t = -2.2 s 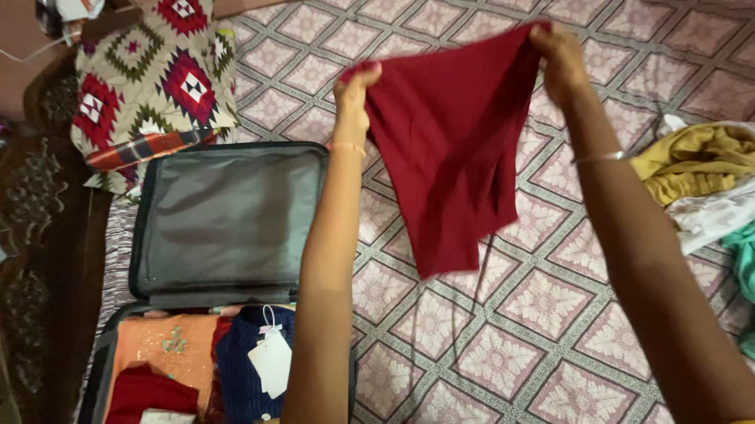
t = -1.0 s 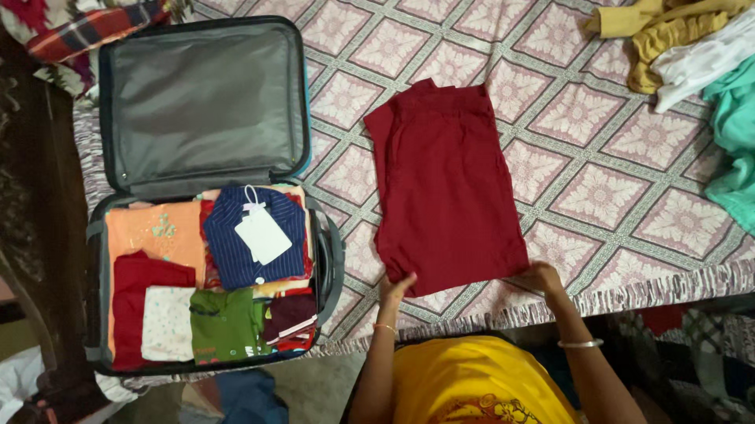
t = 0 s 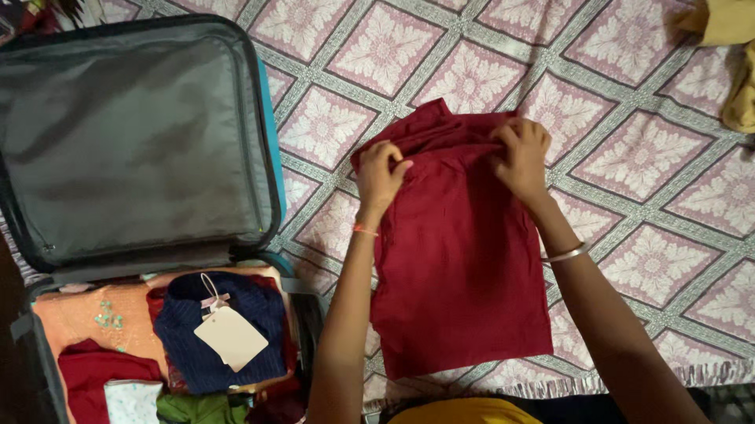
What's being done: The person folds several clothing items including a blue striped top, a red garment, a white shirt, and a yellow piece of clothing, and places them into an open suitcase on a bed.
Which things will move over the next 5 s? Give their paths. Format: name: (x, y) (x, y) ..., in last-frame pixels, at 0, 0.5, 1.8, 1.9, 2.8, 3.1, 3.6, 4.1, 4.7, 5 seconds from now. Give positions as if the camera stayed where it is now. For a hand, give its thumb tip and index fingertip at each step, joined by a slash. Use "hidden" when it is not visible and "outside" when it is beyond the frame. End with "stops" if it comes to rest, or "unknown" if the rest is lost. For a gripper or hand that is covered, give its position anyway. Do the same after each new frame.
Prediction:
dark red trousers: (458, 241) (461, 240) (472, 242) (473, 237) (460, 245) (454, 240) outside (569, 410) (573, 175) (478, 222)
left hand: (412, 161)/(397, 159) (421, 173)/(389, 141) (452, 139)/(438, 125) (455, 142)/(441, 128) (396, 150)/(379, 145) (398, 165)/(376, 148) outside (489, 235)/(486, 137) (467, 265)/(501, 245) (455, 319)/(464, 308)
right hand: (494, 157)/(493, 134) (475, 169)/(466, 143) (509, 150)/(524, 136) (510, 148)/(523, 134) (454, 133)/(454, 113) (493, 134)/(507, 73) unknown

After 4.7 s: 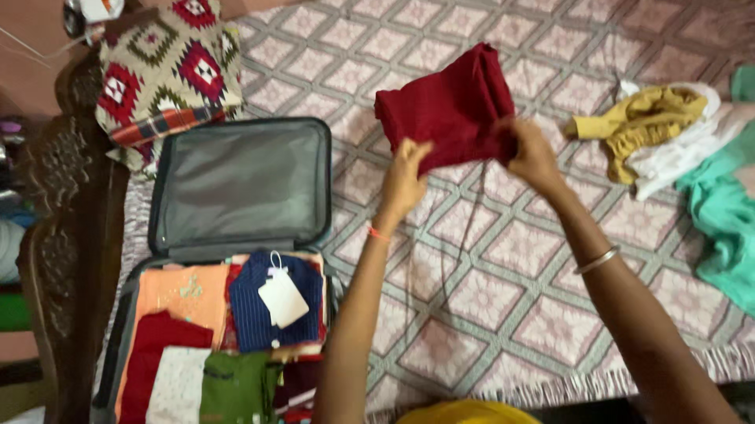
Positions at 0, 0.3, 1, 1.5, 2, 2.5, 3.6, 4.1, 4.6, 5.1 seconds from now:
dark red trousers: (448, 112) (449, 223) (449, 219) (434, 193) (432, 203) (442, 214) (420, 249) (280, 296) (201, 278) (257, 283)
left hand: (425, 176)/(431, 144) (444, 308)/(448, 291) (432, 216)/(432, 197) (441, 200)/(437, 178) (419, 202)/(391, 188) (417, 225)/(393, 212) (379, 265)/(366, 243) (240, 319)/(227, 305) (167, 322)/(149, 314) (211, 326)/(208, 326)
right hand: (499, 155)/(496, 130) (506, 298)/(497, 284) (483, 220)/(485, 199) (448, 201)/(451, 180) (451, 208)/(459, 185) (480, 218)/(508, 204) (466, 235)/(467, 215) (312, 264)/(308, 240) (256, 243)/(241, 227) (305, 223)/(306, 226)

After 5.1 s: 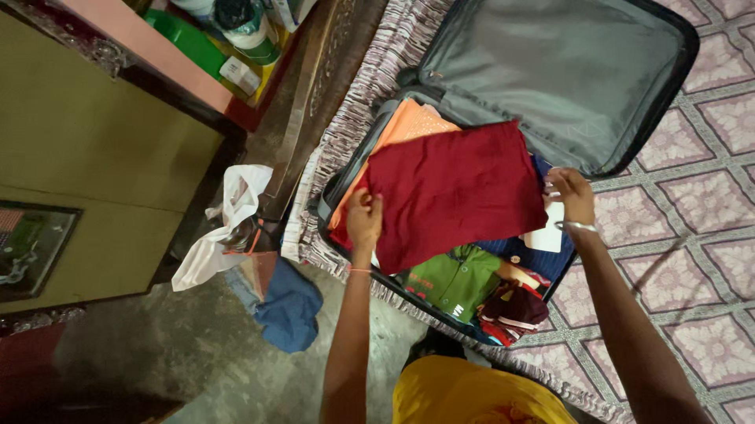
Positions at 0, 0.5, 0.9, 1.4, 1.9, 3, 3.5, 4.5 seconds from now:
dark red trousers: (455, 194) (455, 193) (453, 196) (416, 184) (415, 172) (418, 169) (412, 175) (403, 204)
left hand: (383, 199)/(373, 194) (406, 174)/(378, 166) (409, 180)/(374, 164) (372, 206)/(342, 200) (380, 216)/(344, 209) (439, 205)/(398, 176) (456, 222)/(419, 188) (458, 252)/(444, 225)
right hand: (557, 177)/(547, 179) (495, 161)/(503, 153) (490, 173)/(493, 152) (453, 140)/(461, 109) (470, 140)/(480, 117) (419, 165)/(419, 124) (415, 160)/(412, 124) (453, 232)/(453, 200)

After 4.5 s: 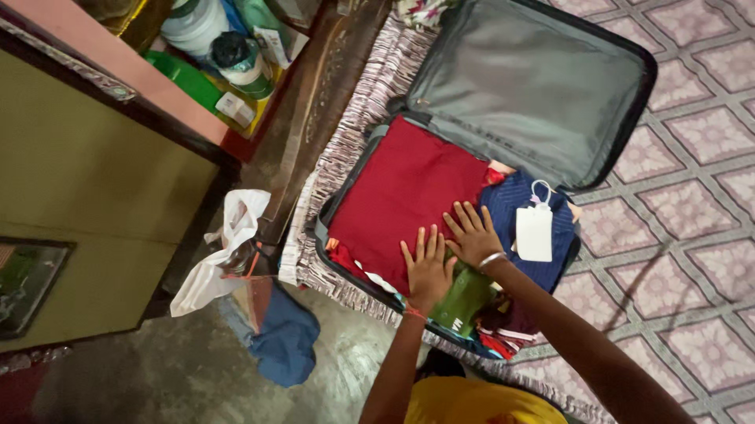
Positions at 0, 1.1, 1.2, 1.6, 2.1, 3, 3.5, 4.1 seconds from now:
left hand: (453, 260)/(439, 235) (687, 323)/(724, 294) (724, 346)/outside outside outside outside (731, 318)/(731, 289) (669, 297)/(686, 283)
right hand: (448, 244)/(446, 213) (666, 314)/(700, 291) (698, 333)/(737, 312) outside outside outside (751, 325)/outside (709, 327)/(719, 305)

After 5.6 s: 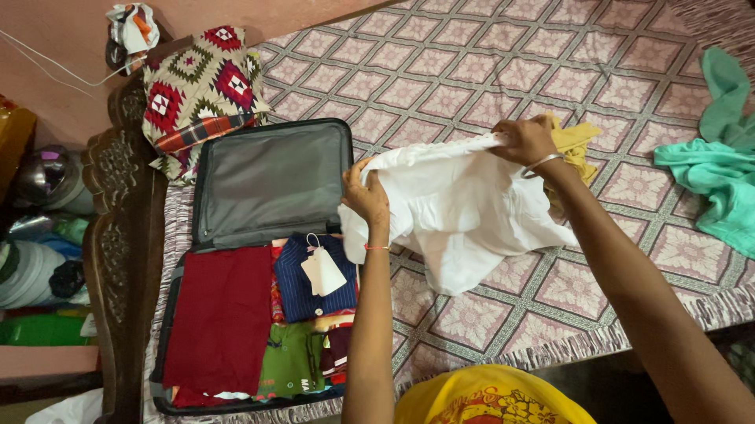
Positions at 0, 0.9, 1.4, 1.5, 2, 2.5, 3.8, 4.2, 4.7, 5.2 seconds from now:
white shirt: (460, 210) (465, 177) (437, 72) (461, 103) (476, 209) (469, 189) (493, 161) (485, 183) (478, 188) (479, 173)
left hand: (376, 170)/(372, 161) (398, 128)/(387, 133) (395, 124)/(388, 118) (409, 181)/(400, 173) (448, 316)/(435, 312) (486, 246)/(479, 237) (524, 204)/(518, 192) (484, 253)/(472, 234) (514, 265)/(505, 240) (486, 202)/(472, 185)
right hand: (491, 157)/(497, 137) (507, 118)/(505, 112) (538, 84)/(526, 77) (534, 149)/(521, 145) (532, 295)/(528, 289) (557, 212)/(568, 197) (578, 200)/(602, 180) (593, 220)/(596, 215) (629, 258)/(644, 247) (529, 199)/(541, 195)

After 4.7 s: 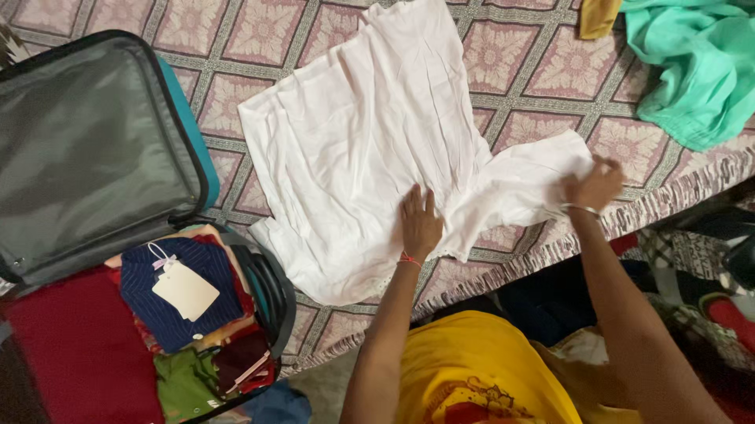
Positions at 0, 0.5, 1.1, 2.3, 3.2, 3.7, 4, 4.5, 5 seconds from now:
white shirt: (372, 159) (373, 158) (371, 168) (350, 162) (361, 157) (359, 154) (369, 155) (361, 159) (339, 151)
left hand: (442, 215)/(427, 185) (395, 133)/(373, 111) (237, 154)/(228, 162) (448, 195)/(433, 169) (416, 201)/(415, 207) (400, 212)/(395, 210) (406, 227)/(398, 216) (414, 224)/(404, 200) (385, 218)/(380, 205)
right hand: (570, 171)/(588, 156) (452, 103)/(466, 91) (445, 42)/(449, 40) (522, 151)/(544, 129) (477, 228)/(486, 196) (498, 220)/(501, 218) (498, 200)/(498, 200) (434, 102)/(450, 89) (387, 72)/(389, 45)

